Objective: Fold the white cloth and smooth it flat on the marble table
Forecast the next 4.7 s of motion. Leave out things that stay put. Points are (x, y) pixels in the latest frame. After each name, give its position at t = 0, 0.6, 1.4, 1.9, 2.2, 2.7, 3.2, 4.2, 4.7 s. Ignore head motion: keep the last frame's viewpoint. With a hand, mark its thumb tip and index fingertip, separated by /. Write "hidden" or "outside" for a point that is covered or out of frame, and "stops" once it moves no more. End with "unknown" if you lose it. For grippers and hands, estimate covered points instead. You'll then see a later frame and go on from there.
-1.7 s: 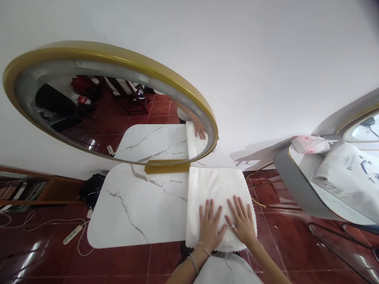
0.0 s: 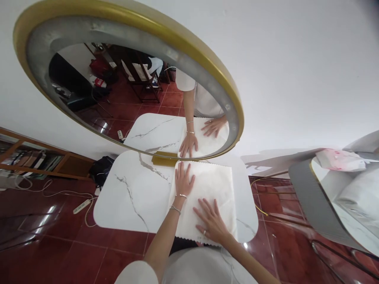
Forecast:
white cloth with scalloped edges: (206, 197) (167, 193) (151, 192) (138, 181) (131, 193) (132, 207) (123, 200) (178, 207) (151, 244)
left hand: (193, 176)/(190, 164) (162, 174)/(158, 163) (150, 169)/(147, 158) (133, 161)/(129, 153) (123, 173)/(118, 166) (126, 210)/(122, 198) (116, 199)/(111, 191) (173, 172)/(171, 172) (156, 209)/(166, 204)
right hand: (198, 224)/(194, 208) (150, 231)/(144, 213) (160, 182)/(164, 171) (146, 166)/(150, 156) (137, 179)/(136, 173) (139, 207)/(136, 193) (128, 197)/(125, 188) (186, 208)/(189, 196) (167, 213)/(171, 208)

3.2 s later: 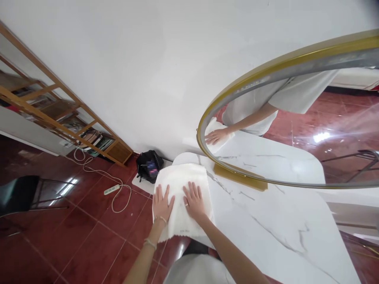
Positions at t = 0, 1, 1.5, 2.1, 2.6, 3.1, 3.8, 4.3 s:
white cloth with scalloped edges: (181, 199) (248, 228) (296, 277) (335, 260) outside (365, 148) (333, 169) (346, 116)
left hand: (174, 196)/(169, 185) (242, 185)/(237, 184) (306, 235)/(306, 231) outside unknown
right hand: (186, 197)/(184, 187) (255, 231)/(258, 218) (302, 241)/(304, 237) outside outside outside outside outside

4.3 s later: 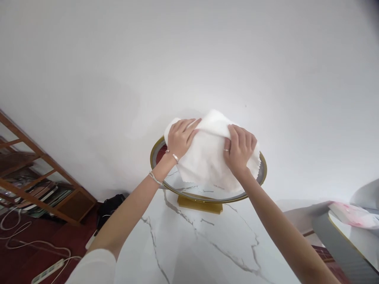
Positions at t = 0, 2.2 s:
white cloth with scalloped edges: (208, 154) (189, 189)
left hand: (198, 131)/(200, 121) (195, 196)/(182, 190)
right hand: (229, 139)/(227, 127) (182, 191)/(178, 185)

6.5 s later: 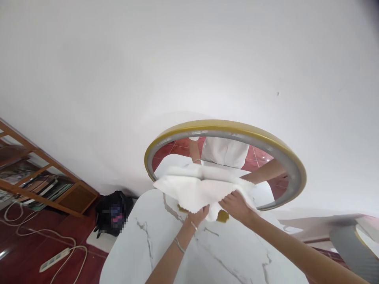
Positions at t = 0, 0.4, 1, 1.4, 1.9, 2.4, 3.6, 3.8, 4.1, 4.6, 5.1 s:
white cloth with scalloped edges: (201, 193) (208, 162) (202, 225) (211, 258) outside outside outside outside outside (259, 280) (252, 252)
right hand: (226, 194)/(224, 204) (232, 173)/(233, 183) (224, 243)/(226, 238) (242, 271)/(235, 277) outside outside unknown

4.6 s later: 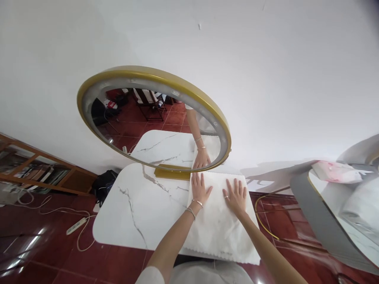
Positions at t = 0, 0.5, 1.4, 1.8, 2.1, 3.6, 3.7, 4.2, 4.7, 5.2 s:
white cloth with scalloped edges: (218, 217) (216, 200) (219, 201) (222, 206) (220, 226) (211, 214) (204, 214) (170, 206) (155, 209) (143, 191)
left hand: (211, 186)/(202, 173) (206, 170)/(203, 168) (221, 172)/(223, 164) (217, 199)/(216, 185) (214, 238)/(214, 219) (198, 189)/(194, 176) (194, 188)/(188, 175) (164, 182)/(156, 171) (157, 186)/(152, 175) (144, 171)/(142, 163)
right hand: (225, 189)/(228, 180) (211, 175)/(210, 169) (220, 177)/(221, 167) (231, 194)/(234, 182) (232, 236)/(235, 219) (198, 243)/(195, 223) (191, 250)/(184, 231) (147, 249)/(142, 231) (166, 194)/(169, 181) (151, 177)/(156, 168)

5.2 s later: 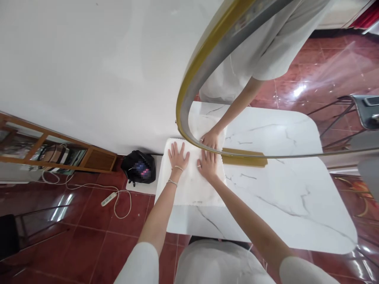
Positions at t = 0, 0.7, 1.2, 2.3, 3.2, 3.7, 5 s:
white cloth with scalloped edges: (192, 175) (192, 202) (181, 184) (279, 212) (303, 253) outside hidden
left hand: (188, 153)/(183, 143) (185, 182)/(180, 172) (175, 185)/(169, 174) (264, 209)/(262, 192) unknown
right hand: (199, 160)/(203, 149) (196, 197)/(197, 182) (184, 178)/(183, 168) (278, 220)/(283, 206) (301, 209)/(293, 200) outside outside

